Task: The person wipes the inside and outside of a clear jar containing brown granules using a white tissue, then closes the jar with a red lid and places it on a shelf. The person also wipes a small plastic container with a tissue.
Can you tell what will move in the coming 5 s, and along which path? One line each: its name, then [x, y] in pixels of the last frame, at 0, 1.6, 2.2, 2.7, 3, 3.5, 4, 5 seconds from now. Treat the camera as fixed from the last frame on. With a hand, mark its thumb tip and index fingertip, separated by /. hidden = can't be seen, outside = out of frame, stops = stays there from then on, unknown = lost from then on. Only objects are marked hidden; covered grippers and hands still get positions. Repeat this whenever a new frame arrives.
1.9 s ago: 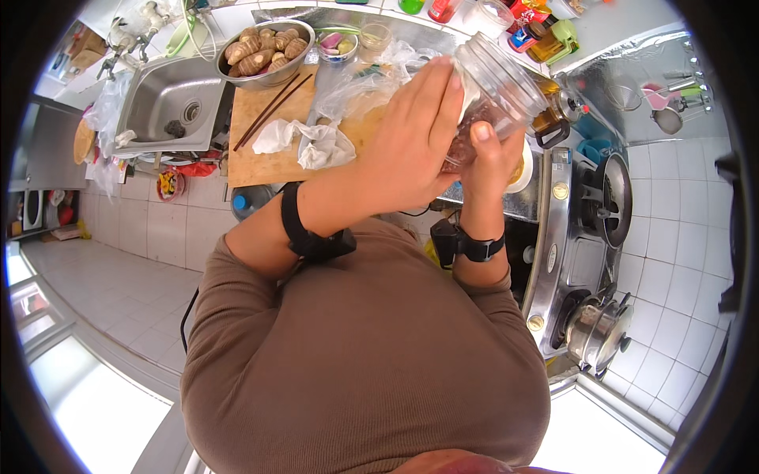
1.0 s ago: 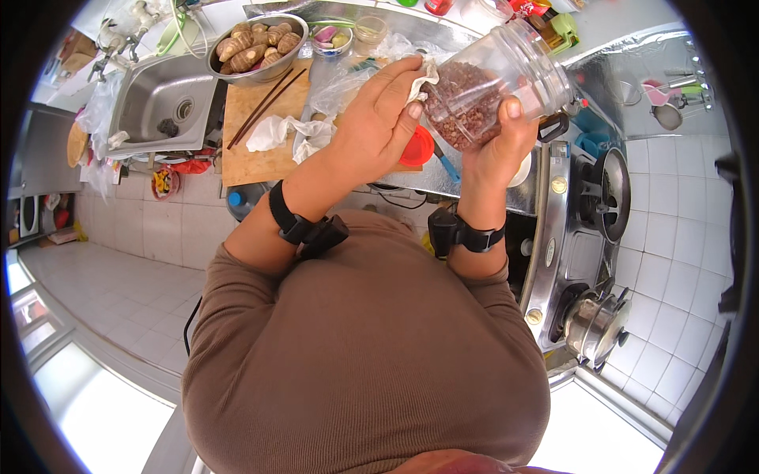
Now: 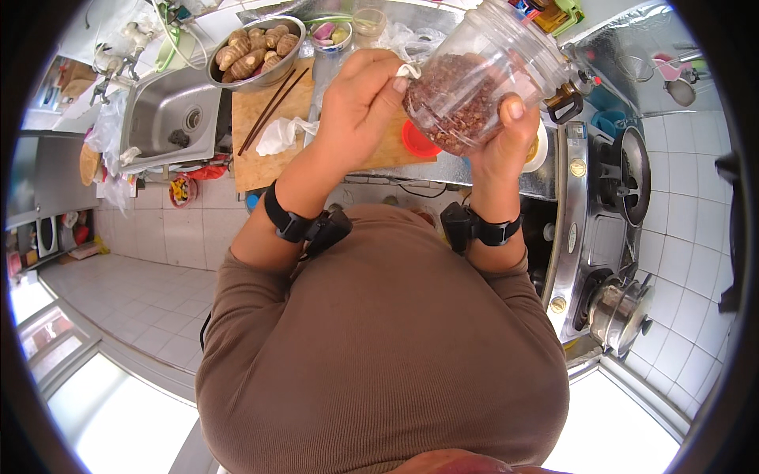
clear jar of brown granules: [484, 78] [492, 74] [465, 78] [465, 72] [470, 71] [454, 90] [481, 80] [477, 78]
white tissue: [409, 72] [412, 88] [391, 110] [425, 128] [421, 118] [380, 106] [409, 113] [406, 108]
left hand: [404, 88]/[408, 73] [452, 154]/[415, 59] [386, 103]/[392, 88] [407, 126]/[416, 112] [408, 118]/[414, 101] [385, 86]/[386, 81] [405, 113]/[405, 77] [400, 109]/[384, 64]
right hand: [508, 95]/[507, 56] [513, 99]/[501, 49] [466, 98]/[498, 57] [465, 93]/[501, 55] [466, 93]/[506, 56] [474, 129]/[487, 50] [471, 123]/[527, 53] [478, 120]/[523, 52]

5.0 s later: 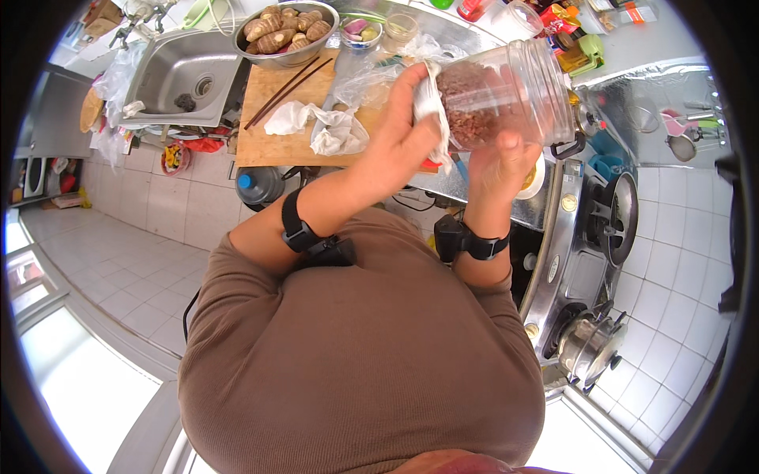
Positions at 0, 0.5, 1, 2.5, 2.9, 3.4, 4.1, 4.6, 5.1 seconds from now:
clear jar of brown granules: [504, 98] [494, 119] [504, 98] [512, 105] [494, 87] [503, 112] [506, 105] [492, 129] [492, 90]
white tissue: [432, 113] [414, 120] [435, 113] [445, 127] [415, 104] [447, 142] [437, 150] [407, 134] [420, 123]
left hand: [427, 112]/[419, 67] [419, 88]/[437, 78] [433, 97]/[436, 66] [432, 95]/[448, 99] [405, 76]/[434, 76] [432, 120]/[440, 100] [434, 123]/[448, 111] [414, 91]/[435, 100] [409, 93]/[427, 89]
right hand: [502, 134]/[547, 85] [476, 172]/[549, 86] [488, 127]/[561, 87] [526, 147]/[554, 77] [517, 157]/[550, 70] [507, 158]/[557, 87] [502, 143]/[554, 94] [487, 194]/[512, 83] [478, 132]/[534, 80]

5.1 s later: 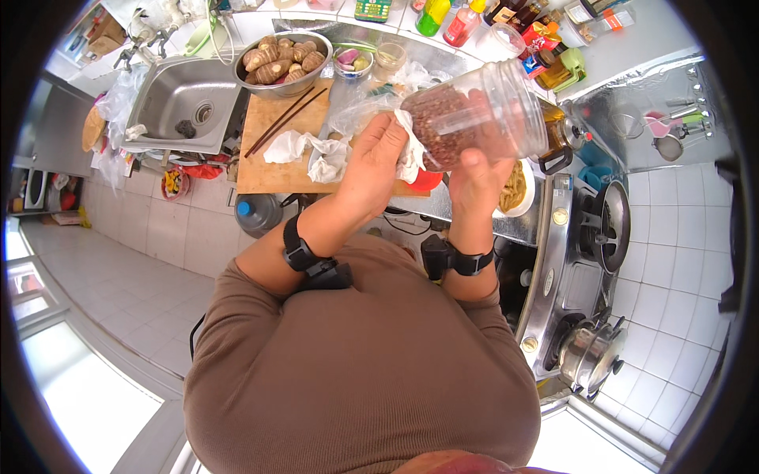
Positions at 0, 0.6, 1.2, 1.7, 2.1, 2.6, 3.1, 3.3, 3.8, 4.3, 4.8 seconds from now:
clear jar of brown granules: [473, 115] [479, 130] [480, 129] [486, 138] [480, 136] [486, 137] [484, 153] [473, 172] [485, 126] [469, 137] [487, 122]
white tissue: [409, 149] [416, 152] [403, 141] [375, 130] [393, 125] [415, 150] [413, 138] [418, 141] [419, 135] [407, 120] [424, 135]
left hand: [398, 122]/[414, 117] [411, 132]/[424, 126] [397, 106]/[423, 129] [366, 109]/[383, 106] [386, 121]/[398, 98] [414, 142]/[415, 114] [411, 118]/[422, 101] [419, 118]/[431, 115] [417, 139]/[398, 95] [409, 98]/[421, 89] [415, 129]/[411, 97]
right hand: [461, 155]/[513, 101] [461, 170]/[527, 110] [479, 167]/[528, 106] [499, 182]/[519, 110] [484, 177]/[518, 110] [472, 180]/[524, 115] [452, 199]/[535, 117] [445, 227]/[515, 113] [479, 168]/[522, 106] [447, 176]/[523, 110] [470, 153]/[531, 105]

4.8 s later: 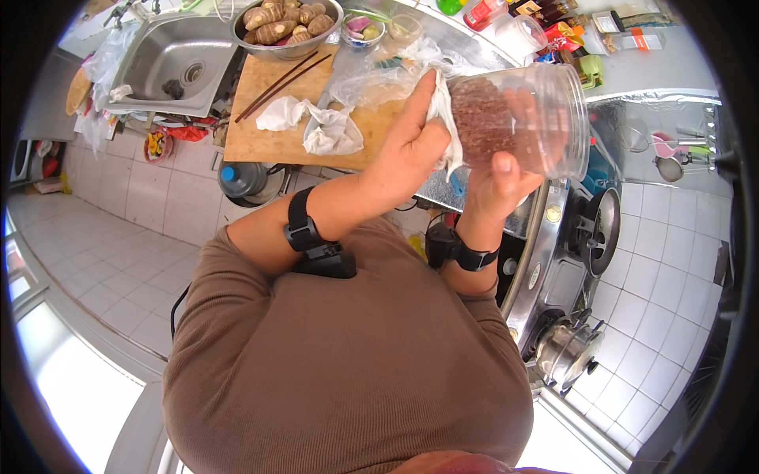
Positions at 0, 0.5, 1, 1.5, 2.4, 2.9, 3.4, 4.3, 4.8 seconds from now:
clear jar of brown granules: [518, 121] [509, 123] [513, 104] [517, 106] [495, 119] [519, 102] [500, 127] [534, 120] [542, 123]
white tissue: [445, 121] [424, 110] [461, 107] [471, 120] [443, 101] [458, 126] [449, 96] [497, 123] [506, 127]
left hand: [437, 114]/[434, 77] [436, 85]/[456, 91] [461, 91]/[465, 64] [474, 129]/[472, 78] [459, 85]/[457, 79] [470, 149]/[457, 80] [464, 86]/[471, 63] [505, 159]/[504, 89] [513, 172]/[526, 96]
right hand: [502, 154]/[560, 111] [535, 175]/[530, 87] [516, 137]/[514, 87] [507, 140]/[527, 92] [512, 152]/[520, 94] [519, 136]/[529, 97] [511, 182]/[524, 96] [514, 171]/[529, 104] [529, 168]/[530, 103]

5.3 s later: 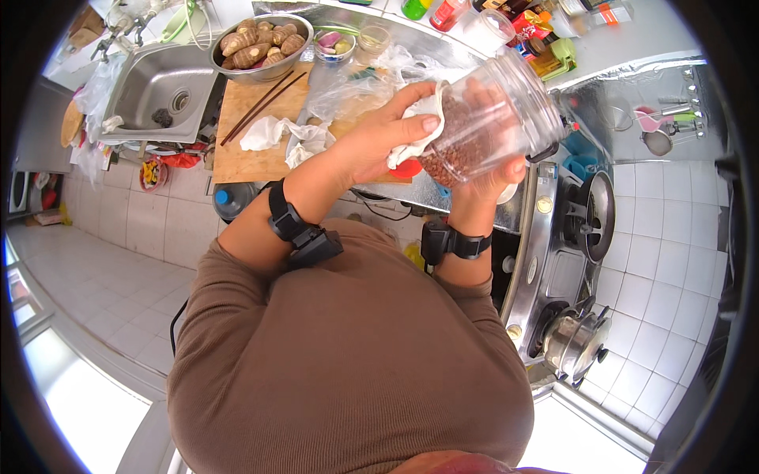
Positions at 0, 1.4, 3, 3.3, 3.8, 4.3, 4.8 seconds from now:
clear jar of brown granules: [490, 118] [455, 107] [457, 95] [471, 95] [474, 88] [464, 99] [480, 87]
white tissue: [420, 126] [414, 109] [429, 77] [432, 120] [435, 87] [422, 108] [452, 103]
left hand: [438, 117]/[443, 91] [422, 76]/[424, 68] [436, 114]/[434, 63] [446, 111]/[437, 66] [456, 133]/[431, 63] [459, 110]/[441, 68] [448, 133]/[456, 92]
right hand: [521, 156]/[496, 85] [468, 122]/[462, 80] [439, 108]/[459, 81] [470, 119]/[471, 77] [458, 113]/[474, 79] [462, 129]/[473, 83] [479, 114]/[471, 81]

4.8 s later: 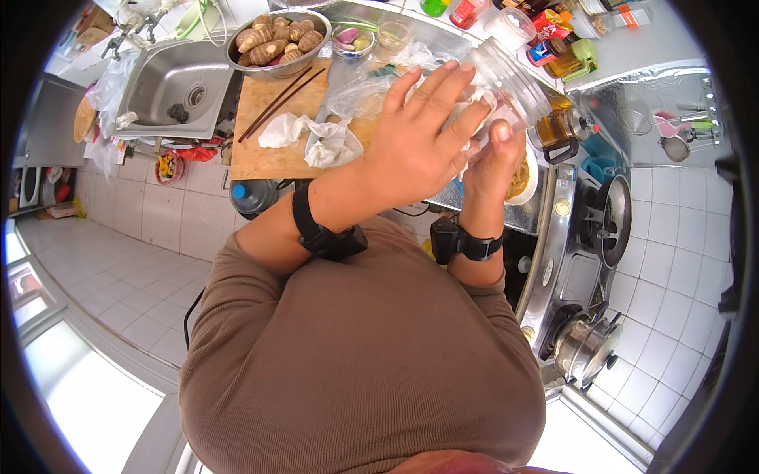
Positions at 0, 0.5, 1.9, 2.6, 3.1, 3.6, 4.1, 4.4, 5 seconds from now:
clear jar of brown granules: [504, 92] [509, 103] [515, 90] [500, 106] [513, 113] [521, 126] [524, 135] [509, 161] [488, 163]
white tissue: [477, 109] [468, 109] [488, 98] [442, 124] [508, 165] [471, 126] [425, 137] [274, 159] [265, 161]
left hand: [472, 140]/[481, 98] [483, 145]/[478, 90] [498, 155]/[487, 75] [469, 173]/[457, 78] [486, 170]/[501, 157] [513, 137]/[499, 87] [437, 150]/[426, 136] [274, 127]/[282, 134] [262, 148]/[253, 141]
right hand: [504, 121]/[495, 85] [516, 138]/[502, 87] [499, 123]/[489, 83] [514, 156]/[518, 89] [544, 148]/[521, 96] [536, 167]/[522, 95] [558, 168]/[535, 114] [543, 183]/[519, 139] [520, 181]/[501, 139]

